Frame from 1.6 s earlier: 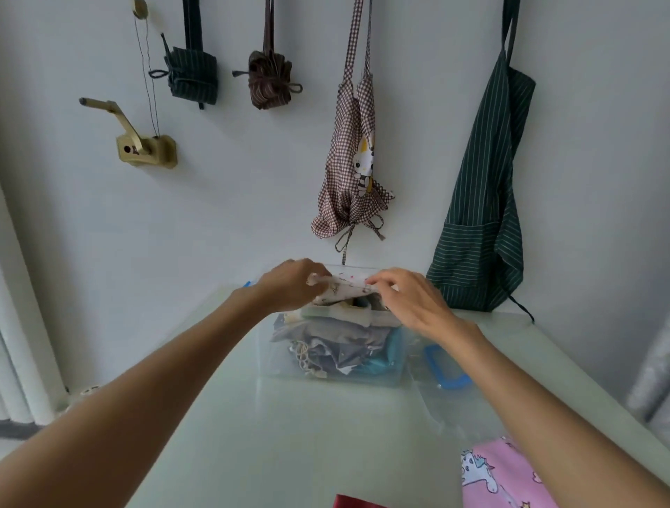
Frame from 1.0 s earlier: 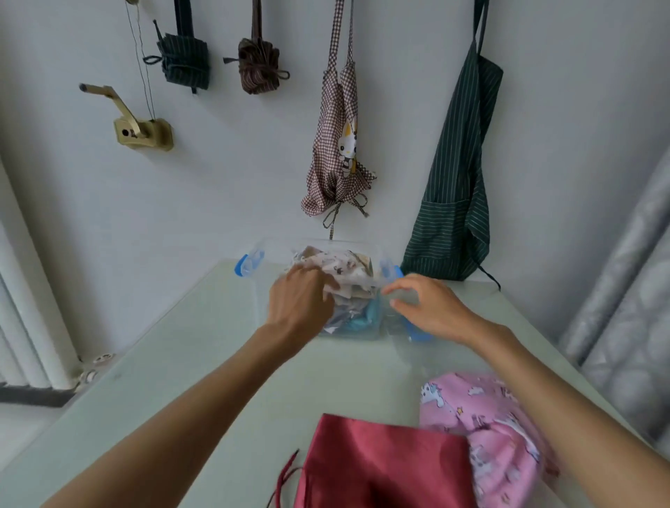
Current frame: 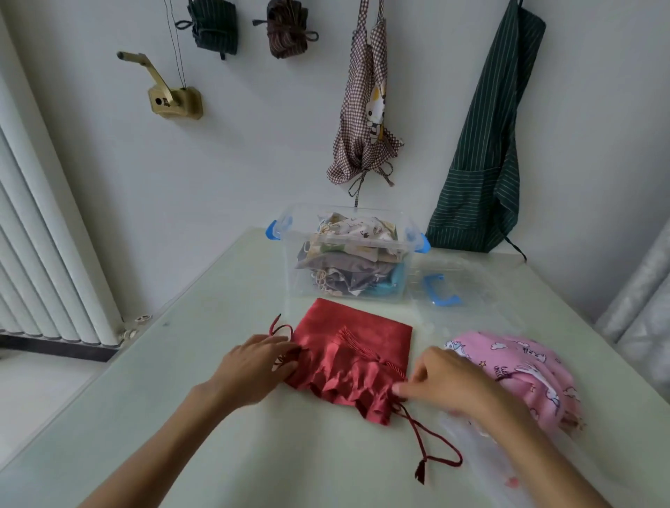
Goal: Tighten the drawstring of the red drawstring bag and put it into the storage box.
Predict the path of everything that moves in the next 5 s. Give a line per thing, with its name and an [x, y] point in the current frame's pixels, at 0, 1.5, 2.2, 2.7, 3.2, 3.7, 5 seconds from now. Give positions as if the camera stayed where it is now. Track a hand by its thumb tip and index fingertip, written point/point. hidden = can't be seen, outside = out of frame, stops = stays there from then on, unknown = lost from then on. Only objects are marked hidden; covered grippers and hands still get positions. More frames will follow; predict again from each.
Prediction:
red satin drawstring bag: [351, 356] [369, 340] [370, 339] [371, 340] [372, 341] [382, 329] [380, 324]
left hand: [298, 357]/[303, 332] [277, 342]/[288, 327] [319, 355]/[316, 351] [319, 348]/[315, 361] [337, 369]/[335, 358] [303, 345]/[292, 360] [345, 337]/[335, 349]
right hand: [392, 388]/[420, 397] [448, 328]/[436, 319] [405, 376]/[402, 369] [408, 366]/[406, 368] [408, 372]/[406, 375] [433, 349]/[435, 359] [384, 360]/[380, 353]

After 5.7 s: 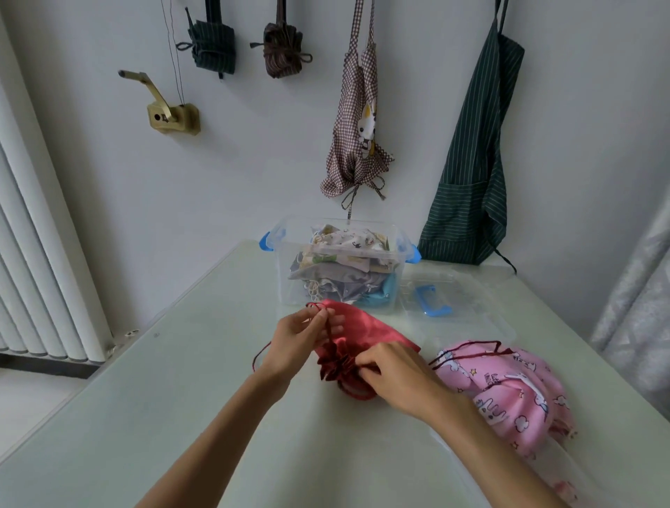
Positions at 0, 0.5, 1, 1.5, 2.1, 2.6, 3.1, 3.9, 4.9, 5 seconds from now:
red satin drawstring bag: [361, 340] [367, 343] [393, 350] [392, 354] [368, 334] [333, 333] [332, 348] [372, 339] stops
left hand: [327, 310]/[340, 316] [351, 319]/[356, 330] [396, 364]/[398, 381] [375, 325]/[380, 350] [356, 306]/[360, 317] [362, 302]/[366, 305] [365, 328]/[368, 323] [369, 302]/[373, 294] [367, 309]/[369, 311] [366, 308]/[368, 310]
right hand: [361, 365]/[364, 381] [376, 333]/[396, 356] [379, 270]/[383, 302] [415, 282]/[424, 278] [383, 296]/[378, 311] [371, 327]/[377, 347] [373, 328]/[360, 322] [368, 313]/[357, 306] [379, 302]/[368, 296] [380, 302]/[374, 300]

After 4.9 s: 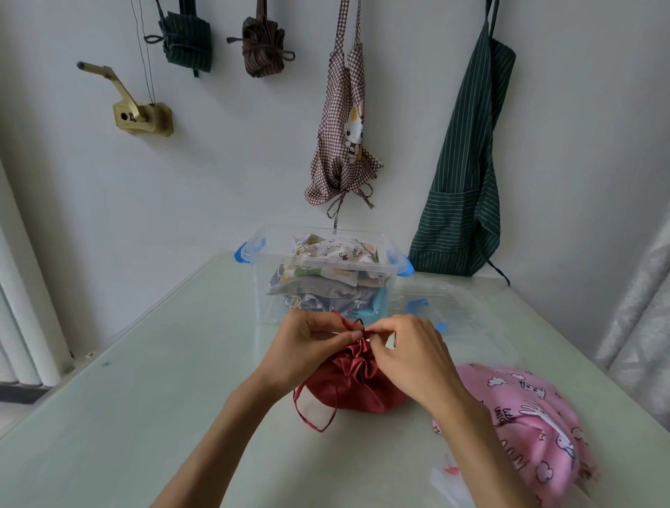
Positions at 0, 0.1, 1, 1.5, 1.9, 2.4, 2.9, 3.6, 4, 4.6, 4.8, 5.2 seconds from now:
red satin drawstring bag: [356, 379] [362, 378] [354, 354] [361, 338] [361, 344] [354, 383] [358, 358] [365, 399] [407, 403] [402, 408] [393, 403] [383, 376]
left hand: [356, 336]/[358, 338] [355, 335]/[358, 337] [330, 325]/[339, 327] [333, 304]/[343, 320] [330, 305]/[342, 319] [327, 298]/[329, 316] [317, 300]/[332, 294] [362, 344]/[371, 362] [378, 342]/[403, 354] [381, 341]/[400, 367] [368, 329]/[386, 358] [344, 310]/[365, 319]
right hand: [369, 327]/[357, 320] [371, 327]/[364, 325] [423, 280]/[424, 302] [430, 281]/[431, 294] [421, 270]/[413, 281] [400, 280]/[390, 294] [414, 298]/[436, 321] [398, 316]/[412, 338] [398, 285]/[404, 311] [396, 313]/[383, 311] [371, 351]/[364, 345] [378, 312]/[369, 312]

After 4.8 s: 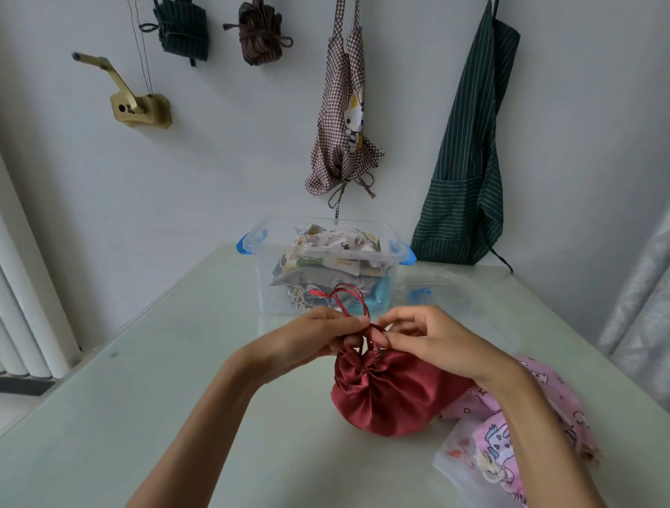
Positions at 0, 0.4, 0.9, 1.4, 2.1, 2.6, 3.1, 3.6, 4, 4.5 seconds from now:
red satin drawstring bag: [396, 389] [385, 363] [355, 351] [347, 366] [349, 335] [345, 357] [353, 351] [350, 376] [355, 242] [339, 223]
left hand: [371, 316]/[388, 345] [346, 298]/[367, 307] [357, 305]/[365, 299] [361, 340]/[373, 322] [349, 300]/[346, 293] [356, 302]/[355, 291] [327, 313]/[321, 315] [325, 381]/[325, 337] [330, 241]/[328, 226] [340, 202]/[329, 202]
right hand: [373, 338]/[366, 332] [379, 300]/[371, 299] [376, 302]/[365, 296] [366, 322]/[351, 317] [350, 316]/[346, 317] [359, 305]/[356, 301] [391, 324]/[392, 331] [365, 385]/[371, 342] [380, 255]/[374, 229] [356, 227]/[359, 230]

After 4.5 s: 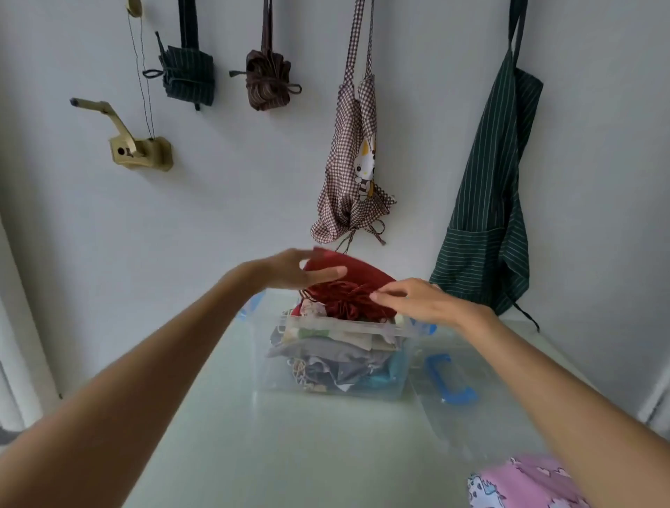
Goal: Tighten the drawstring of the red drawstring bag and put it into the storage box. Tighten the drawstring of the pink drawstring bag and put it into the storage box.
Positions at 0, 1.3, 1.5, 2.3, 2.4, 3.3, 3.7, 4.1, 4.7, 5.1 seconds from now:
pink unicorn drawstring bag: [518, 490] outside outside [357, 450] [362, 454] [334, 479] [344, 461] outside [347, 489] [349, 474]
left hand: [350, 268]/[337, 261] outside outside [303, 439]/[296, 427] [306, 440]/[298, 448] outside outside outside outside outside
right hand: [367, 293]/[370, 292] outside outside [395, 449]/[390, 467] [409, 454]/[402, 478] [410, 485]/[410, 488] outside outside outside outside

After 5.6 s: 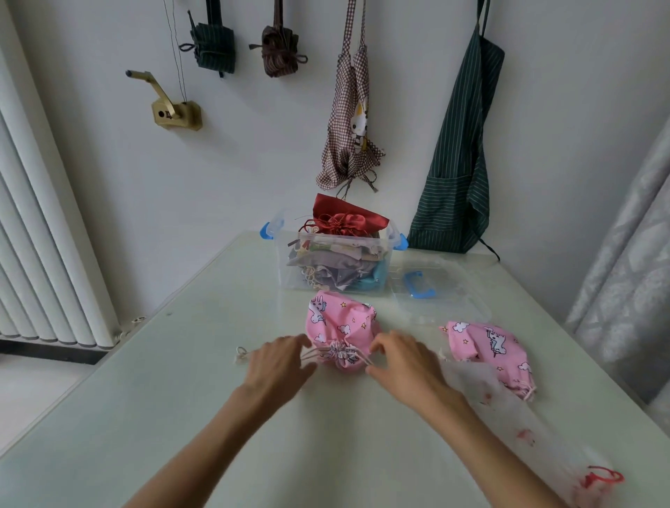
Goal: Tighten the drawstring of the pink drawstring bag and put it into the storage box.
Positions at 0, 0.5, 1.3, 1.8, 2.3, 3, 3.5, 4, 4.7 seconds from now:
pink unicorn drawstring bag: [341, 329] [343, 327] [338, 322] [345, 300] [340, 309] [355, 321] [358, 315] [352, 307] [354, 306]
left hand: [316, 357]/[313, 335] [307, 339]/[301, 351] [309, 321]/[317, 326] [309, 260]/[321, 259] [334, 261]/[347, 270] [372, 313]/[377, 331] [365, 296]/[372, 316] [349, 272]/[356, 288] [347, 290]/[352, 285]
right hand: [367, 362]/[369, 348] [360, 351]/[369, 365] [345, 344]/[347, 349] [357, 279]/[358, 282] [353, 310]/[355, 317] [348, 251]/[332, 267] [354, 281]/[356, 303] [399, 266]/[403, 265] [352, 270]/[355, 280]

